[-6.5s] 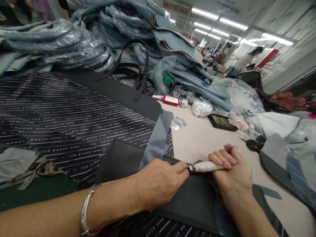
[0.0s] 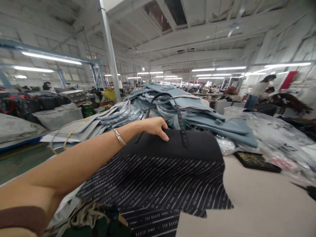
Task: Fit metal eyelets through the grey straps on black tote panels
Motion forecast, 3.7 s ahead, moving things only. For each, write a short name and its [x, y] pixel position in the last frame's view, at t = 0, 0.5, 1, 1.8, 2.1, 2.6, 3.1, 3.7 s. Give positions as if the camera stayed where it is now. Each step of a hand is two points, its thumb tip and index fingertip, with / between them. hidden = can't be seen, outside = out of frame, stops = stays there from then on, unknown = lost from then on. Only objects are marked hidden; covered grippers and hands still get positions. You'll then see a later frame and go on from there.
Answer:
black tote panel with striped lining: [160, 161] outside outside outside outside outside outside outside
left hand: [167, 141]/[162, 137] [233, 228]/[221, 216] [211, 230]/[207, 222] outside outside outside outside outside

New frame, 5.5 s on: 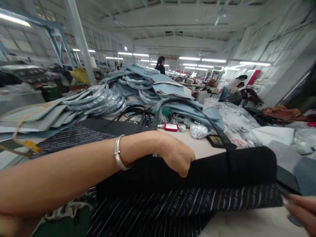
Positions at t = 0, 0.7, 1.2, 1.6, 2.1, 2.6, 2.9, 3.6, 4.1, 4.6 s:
white-wrapped hand tool: hidden hidden hidden [209, 153] [201, 150] [202, 151] [203, 151] [202, 152] [201, 151] [198, 175]
black tote panel with striped lining: [188, 184] [179, 189] [184, 189] [186, 183] [186, 182] [184, 182] [185, 182] [184, 182] [184, 182] [181, 193]
small metal washer: hidden hidden hidden hidden hidden hidden hidden [185, 145] [187, 144] [180, 172]

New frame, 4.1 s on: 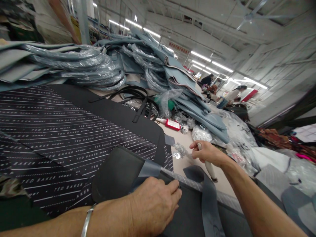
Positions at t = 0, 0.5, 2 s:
white-wrapped hand tool: [208, 164] [204, 198] [202, 184]
black tote panel with striped lining: [187, 205] [180, 219] [180, 220]
small metal washer: [191, 151] [181, 188] [182, 186]
right hand: [194, 157]/[191, 149] [187, 188]/[181, 181] [219, 164]/[219, 165]

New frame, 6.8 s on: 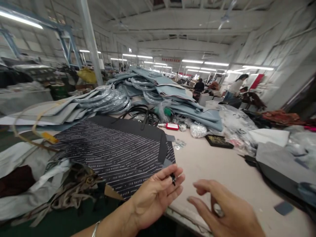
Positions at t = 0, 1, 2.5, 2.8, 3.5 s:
white-wrapped hand tool: [218, 211] [199, 195] [216, 176] stops
black tote panel with striped lining: [118, 144] [118, 144] [131, 139] [156, 181] [171, 186]
dark metal eyelet: [173, 178] [162, 171] hidden hidden [172, 203]
left hand: [172, 182]/[175, 169] [160, 169]/[162, 168] [132, 112]/[133, 113] [171, 165]/[165, 159] [169, 176]/[173, 167]
right hand: [195, 200]/[196, 192] [174, 186]/[170, 184] unknown

